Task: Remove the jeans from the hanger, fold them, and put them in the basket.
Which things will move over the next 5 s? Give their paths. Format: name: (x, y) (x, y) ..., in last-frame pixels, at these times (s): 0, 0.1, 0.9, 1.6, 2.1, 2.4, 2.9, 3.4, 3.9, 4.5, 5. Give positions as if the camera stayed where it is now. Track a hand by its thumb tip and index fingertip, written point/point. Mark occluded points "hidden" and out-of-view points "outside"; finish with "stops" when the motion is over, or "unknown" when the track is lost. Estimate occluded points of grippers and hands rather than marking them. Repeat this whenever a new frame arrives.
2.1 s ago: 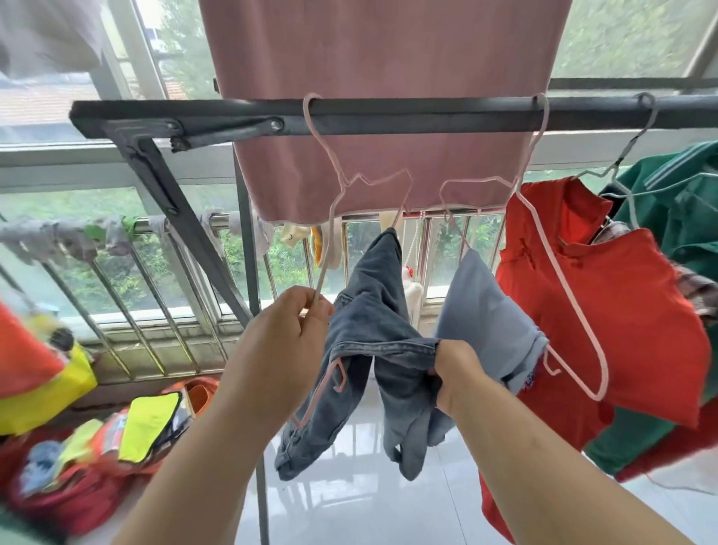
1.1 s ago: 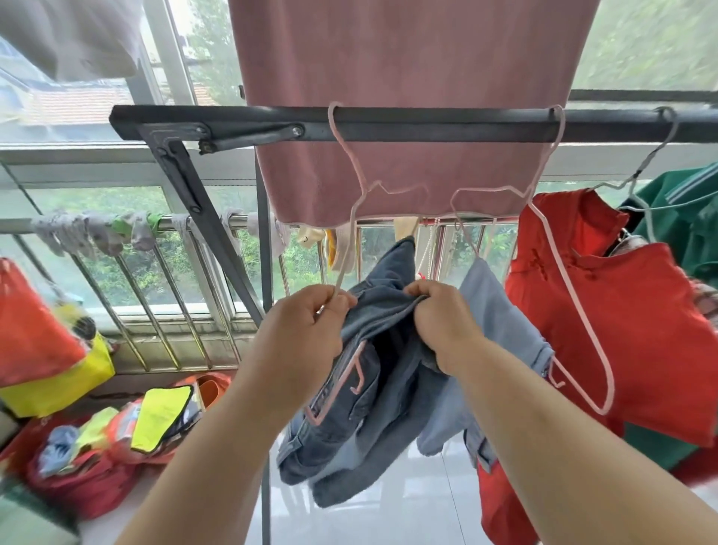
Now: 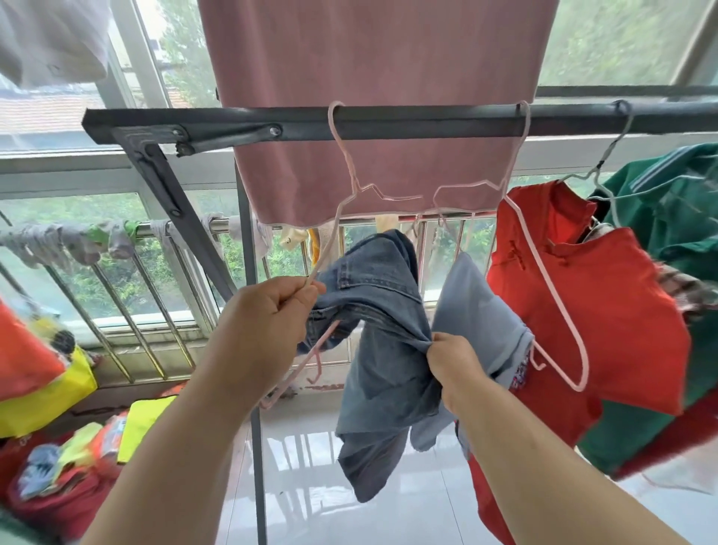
blue denim jeans: (387, 337) (371, 338) (369, 315) (440, 445) (505, 497) (589, 526) outside outside outside outside outside
left hand: (311, 280)/(331, 283) (304, 278)/(322, 295) (310, 281)/(330, 280) (367, 311)/(332, 258) (540, 446)/(511, 370) (617, 496)/(598, 364) outside outside outside outside outside
right hand: (425, 354)/(409, 349) (413, 326)/(398, 313) (409, 288)/(389, 274) (465, 366)/(451, 360) (549, 406)/(508, 381) (654, 407)/(615, 373) outside outside unknown

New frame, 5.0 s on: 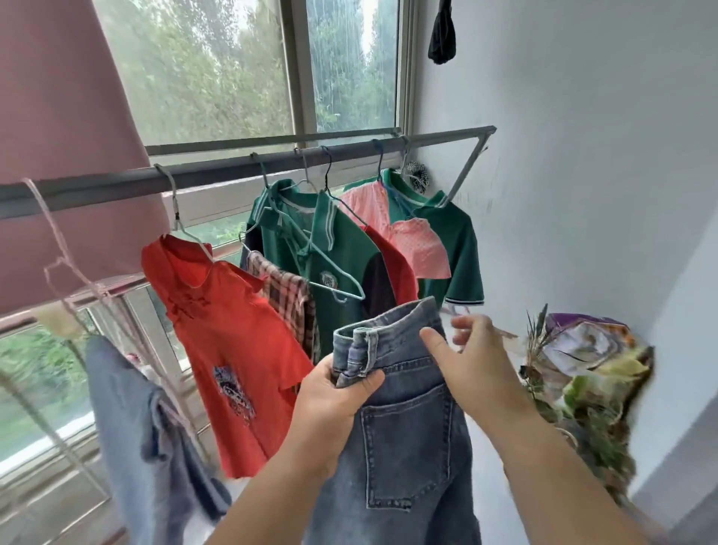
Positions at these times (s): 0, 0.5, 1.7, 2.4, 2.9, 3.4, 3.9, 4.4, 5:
blue denim jeans: (402, 433) (350, 451) (353, 445) (334, 442) (346, 441) (371, 451) (399, 445) (370, 440) (353, 437)
left hand: (383, 376)/(377, 354) (335, 396)/(331, 376) (288, 321)/(302, 330) (305, 320)/(319, 322) (263, 313)/(268, 336) (334, 363)/(338, 333) (407, 487)/(400, 395) (327, 367)/(340, 362) (303, 338)/(318, 323)
right hand: (419, 328)/(447, 323) (390, 385)/(386, 368) (427, 351)/(424, 346) (379, 401)/(380, 385) (391, 356)/(398, 362) (419, 318)/(422, 339) (431, 303)/(431, 320) (430, 315)/(437, 322) (403, 349)/(419, 306)

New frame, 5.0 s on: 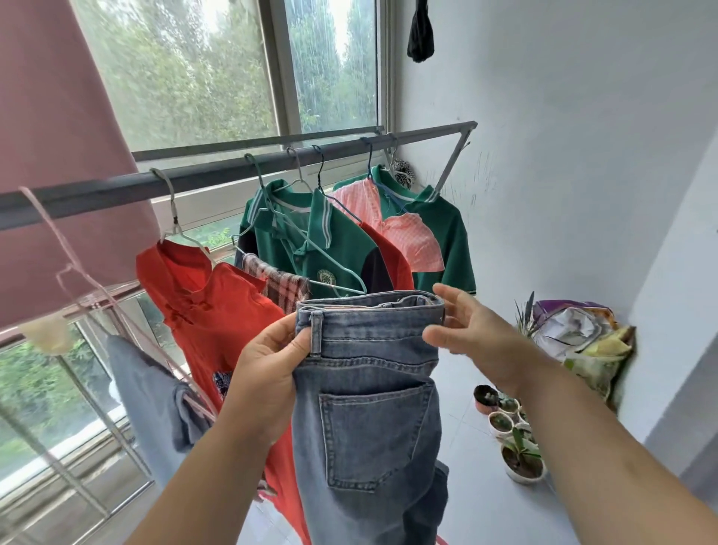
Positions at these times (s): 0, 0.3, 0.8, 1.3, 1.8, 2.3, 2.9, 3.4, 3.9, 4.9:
blue denim jeans: (370, 421) (374, 426) (376, 416) (396, 414) (382, 446) (401, 494) (411, 492) (425, 509) (420, 496) (394, 516)
left hand: (315, 329)/(328, 314) (311, 329)/(318, 308) (294, 315)/(310, 301) (328, 371)/(342, 371) (320, 359)/(337, 363) (335, 422)/(349, 426) (362, 500)/(366, 488) (375, 514)/(365, 525) (381, 524)/(387, 528) (334, 491)/(335, 486)
right hand: (414, 333)/(424, 293) (409, 348)/(407, 323) (399, 317)/(396, 308) (417, 303)/(424, 300) (418, 392)/(413, 381) (433, 431)/(430, 430) (448, 442)/(438, 450) (448, 459)/(441, 471) (440, 452)/(432, 460) (444, 483)/(445, 483)

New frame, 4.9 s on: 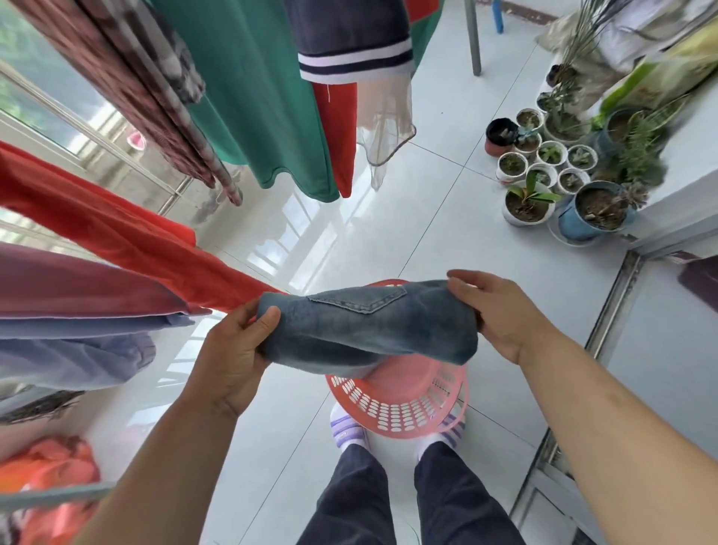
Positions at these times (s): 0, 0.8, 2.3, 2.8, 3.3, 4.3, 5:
blue denim jeans: (368, 326) (400, 340) (377, 312) (387, 324) (391, 342) (396, 414) (390, 355)
left hand: (279, 310)/(285, 297) (284, 333)/(287, 304) (274, 297)/(288, 292) (270, 312)/(267, 301) (279, 319)/(288, 310) (321, 412)/(330, 411) (304, 348)/(309, 359)
right hand: (442, 282)/(443, 277) (456, 279)/(453, 294) (448, 287)/(446, 293) (481, 275)/(470, 302) (489, 315)/(478, 326) (460, 423)/(456, 419) (461, 365)/(444, 359)

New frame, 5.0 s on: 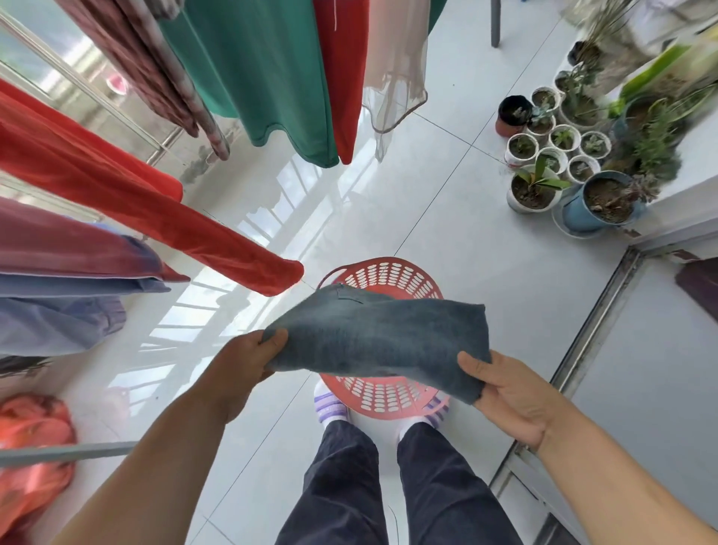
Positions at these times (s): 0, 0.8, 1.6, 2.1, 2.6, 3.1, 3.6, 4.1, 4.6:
blue denim jeans: (381, 337) (380, 384) (381, 395) (378, 382) (376, 379) (371, 379) (373, 359) (374, 393) (370, 377)
left hand: (290, 324)/(294, 336) (292, 379)/(291, 386) (297, 379)/(300, 365) (295, 381)/(305, 376) (293, 390)/(300, 384) (283, 380)/(294, 376) (287, 351)/(298, 353) (300, 393)/(307, 387) (294, 382)/(303, 384)
right hand: (457, 353)/(439, 345) (458, 381)/(453, 395) (462, 395)/(442, 389) (459, 380)/(460, 394) (456, 386)/(451, 370) (450, 404)/(449, 394) (456, 372)/(448, 359) (425, 431)/(426, 410) (428, 398)/(420, 392)

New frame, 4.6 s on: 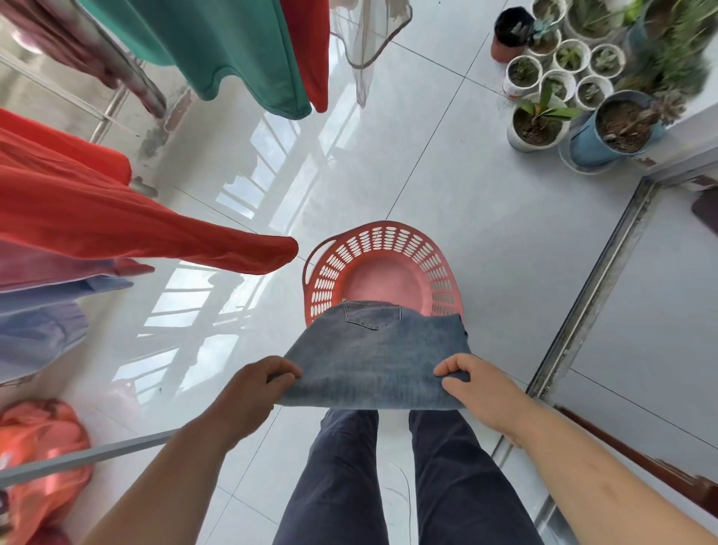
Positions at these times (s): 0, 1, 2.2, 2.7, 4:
blue denim jeans: (376, 362) (381, 280) (382, 304) stops
left hand: (291, 376)/(301, 378) (317, 286)/(316, 288) (333, 299)/(337, 297) (336, 286)/(334, 265) (348, 284)/(350, 260)
right hand: (443, 377)/(433, 372) (450, 285)/(442, 279) (444, 311)/(443, 303) (432, 280)/(439, 266) (417, 286)/(425, 261)

